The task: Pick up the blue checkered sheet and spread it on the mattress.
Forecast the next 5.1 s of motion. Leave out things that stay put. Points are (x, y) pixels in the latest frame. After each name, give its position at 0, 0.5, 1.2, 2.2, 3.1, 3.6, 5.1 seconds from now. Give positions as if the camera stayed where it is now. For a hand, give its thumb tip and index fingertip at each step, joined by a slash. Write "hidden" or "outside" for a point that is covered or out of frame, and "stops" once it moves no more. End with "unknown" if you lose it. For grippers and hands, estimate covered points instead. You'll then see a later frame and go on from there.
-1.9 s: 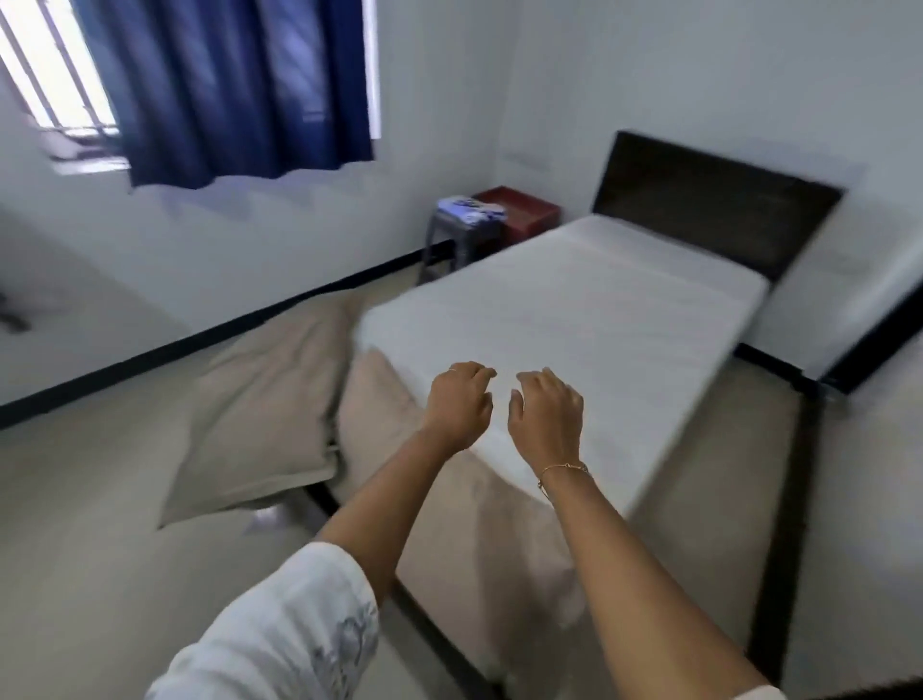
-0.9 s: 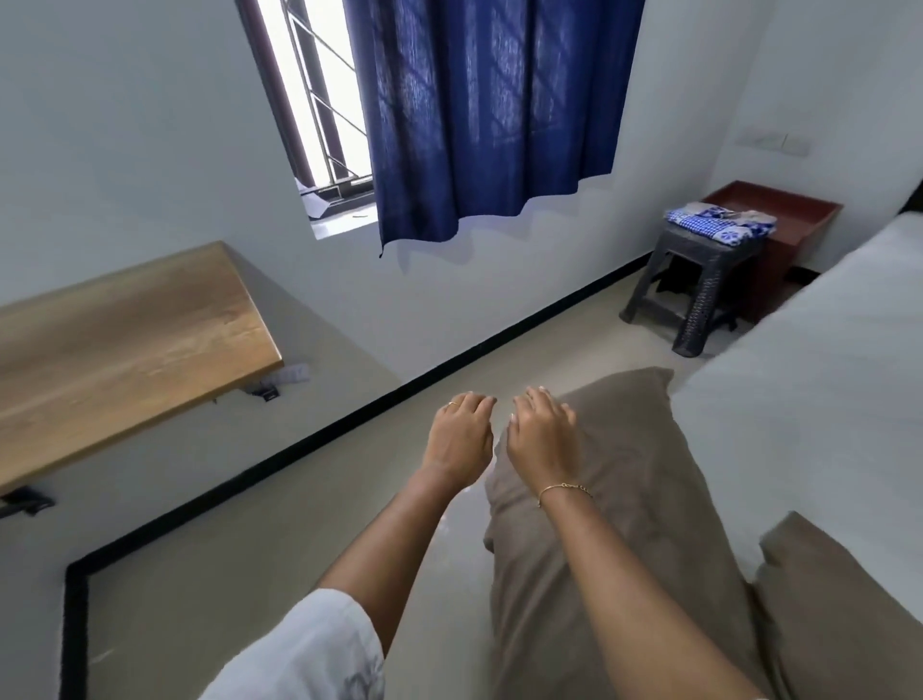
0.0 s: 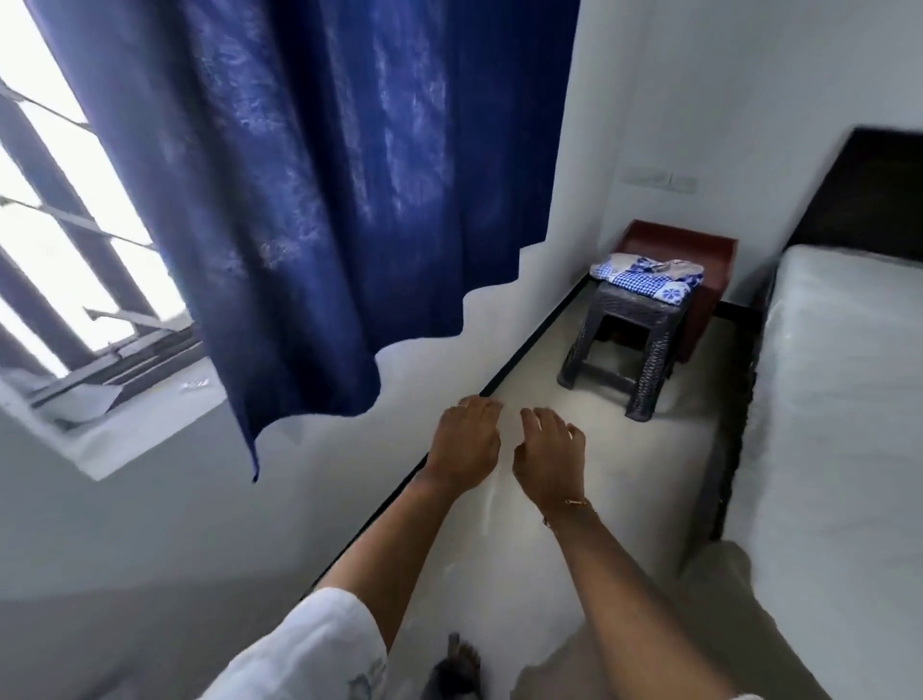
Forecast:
blue checkered patchwork sheet: (648, 276) (648, 276) (648, 276) (647, 269) (690, 221) (660, 244) (872, 192)
left hand: (493, 424)/(499, 398) (565, 301)/(575, 290) (635, 243)/(641, 242) (632, 272)/(642, 268) (668, 206)/(690, 196) (659, 217)/(652, 209) (899, 141)/(885, 142)
right hand: (528, 469)/(523, 429) (599, 296)/(595, 292) (644, 265)/(651, 252) (662, 285)/(658, 275) (703, 219)/(709, 197) (697, 219)/(694, 211) (921, 183)/outside

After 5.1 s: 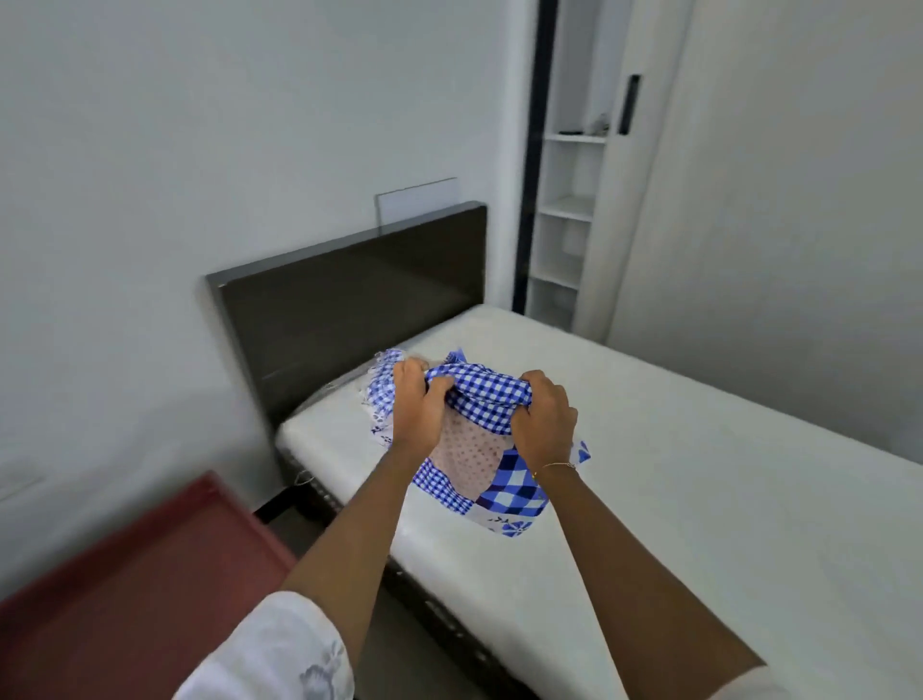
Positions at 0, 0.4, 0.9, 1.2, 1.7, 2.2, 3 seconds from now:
blue checkered patchwork sheet: (469, 440) (814, 428) outside outside outside outside outside
left hand: (447, 371)/(434, 383) (738, 353)/(752, 373) outside outside outside outside outside
right hand: (530, 411)/(522, 386) (873, 393)/(852, 370) outside outside outside outside outside

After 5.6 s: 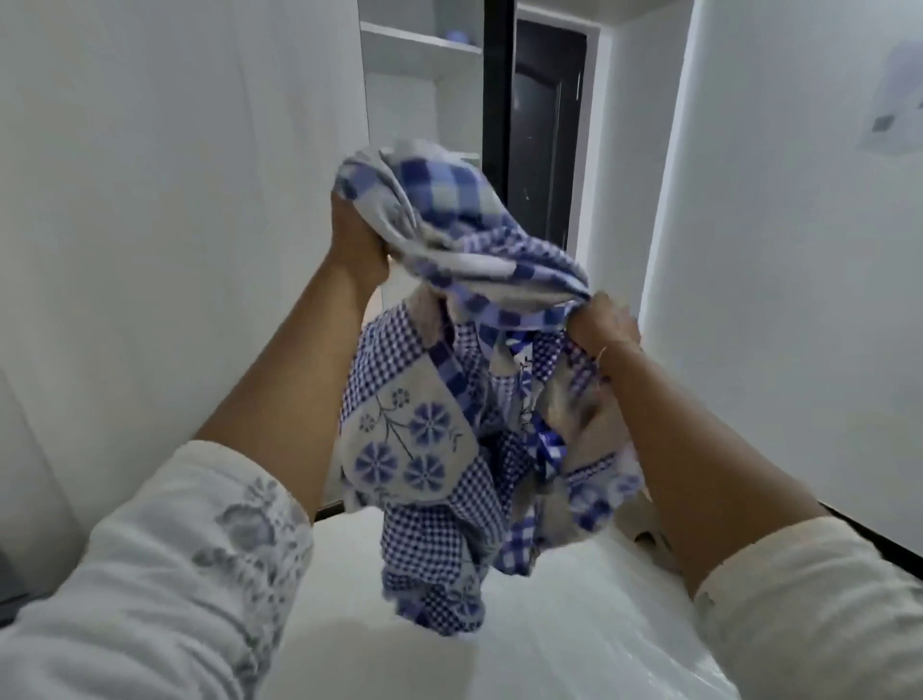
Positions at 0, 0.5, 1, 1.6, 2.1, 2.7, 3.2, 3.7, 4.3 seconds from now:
blue checkered patchwork sheet: (469, 390) (481, 454) (501, 434) (532, 553) (489, 589) (410, 608) outside outside outside
left hand: (380, 205)/(395, 226) (342, 314)/(362, 249) (353, 300)/(369, 283) (439, 444)/(442, 412) (463, 423)/(467, 434) (302, 516)/(255, 525) outside outside outside
right hand: (583, 308)/(585, 305) (517, 280)/(502, 251) (545, 251)/(566, 203) (568, 333)/(569, 329) (462, 472)/(503, 418) (395, 485)/(391, 468) outside outside outside

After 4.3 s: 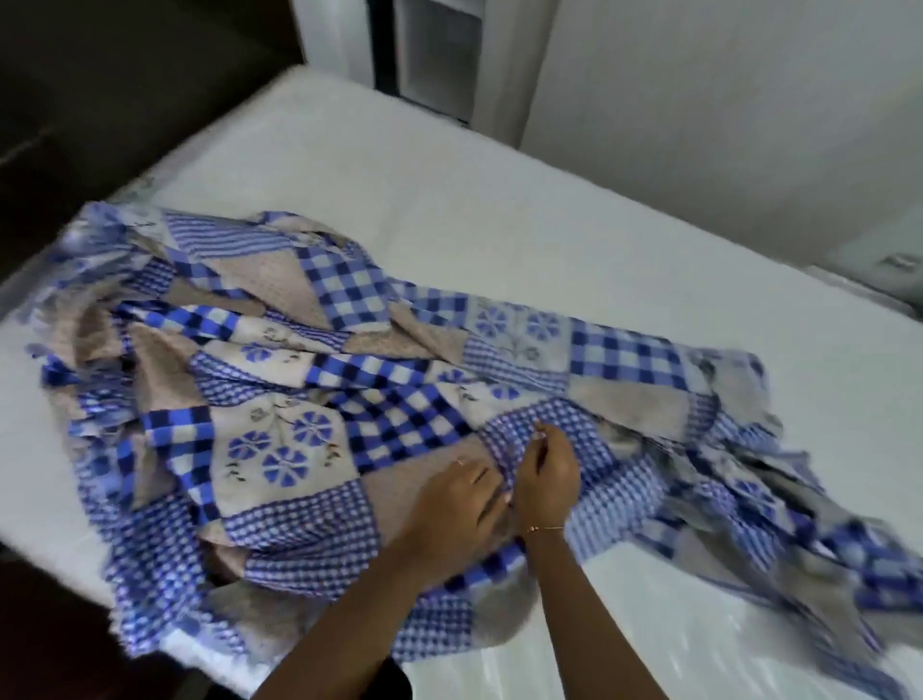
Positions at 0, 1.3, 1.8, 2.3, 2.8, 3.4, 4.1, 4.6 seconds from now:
blue checkered patchwork sheet: (404, 440) (787, 569) (783, 688) outside outside outside (889, 697) outside
left hand: (506, 493)/(492, 501) (870, 658)/(909, 694) outside outside outside outside outside (879, 493)/(890, 456)
right hand: (537, 430)/(529, 428) outside outside outside outside outside outside outside

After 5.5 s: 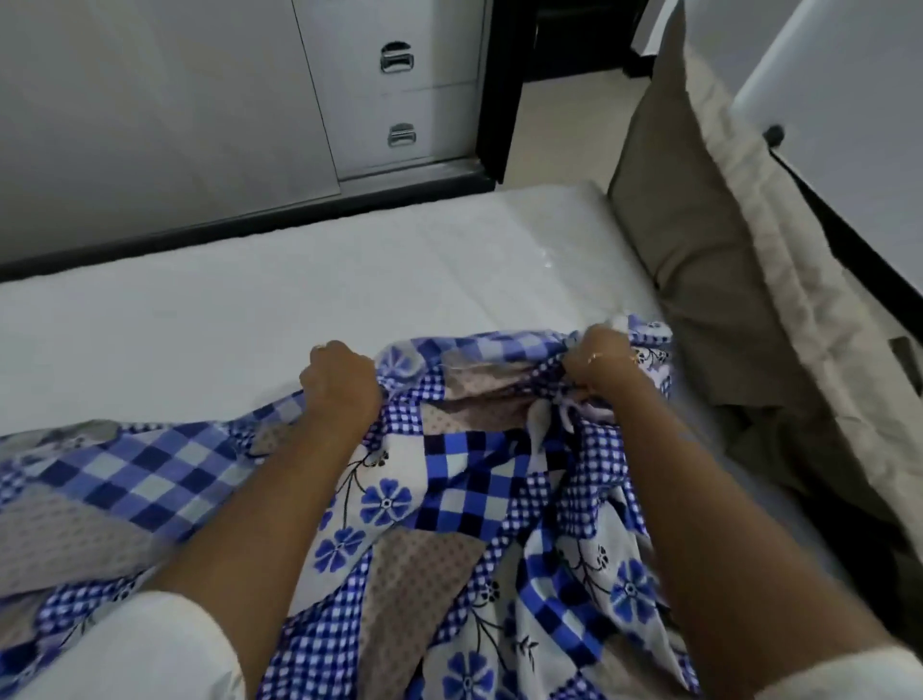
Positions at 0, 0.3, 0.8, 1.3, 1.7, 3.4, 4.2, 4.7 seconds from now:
blue checkered patchwork sheet: (418, 527) (421, 420) (407, 507) (415, 607) outside outside outside outside
left hand: (355, 377)/(353, 365) (424, 243)/(378, 163) (563, 637)/(547, 581) outside outside outside outside outside
right hand: (578, 357)/(586, 350) (531, 204)/(576, 143) (636, 519)/(659, 500) outside outside outside outside outside

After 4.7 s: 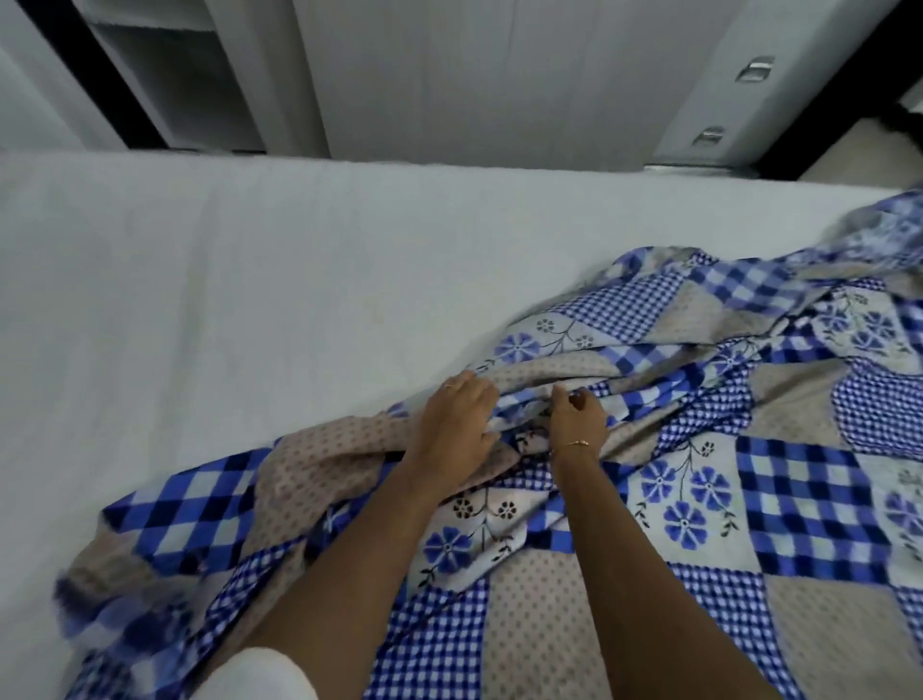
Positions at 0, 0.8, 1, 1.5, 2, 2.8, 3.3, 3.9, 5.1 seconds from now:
blue checkered patchwork sheet: (591, 491) (510, 438) (411, 328) (296, 323) (301, 385) (135, 550) (20, 696) outside outside
left hand: (486, 431)/(494, 395) (357, 393)/(320, 385) (149, 317)/(147, 319) outside (119, 517)/(107, 533) outside outside outside outside

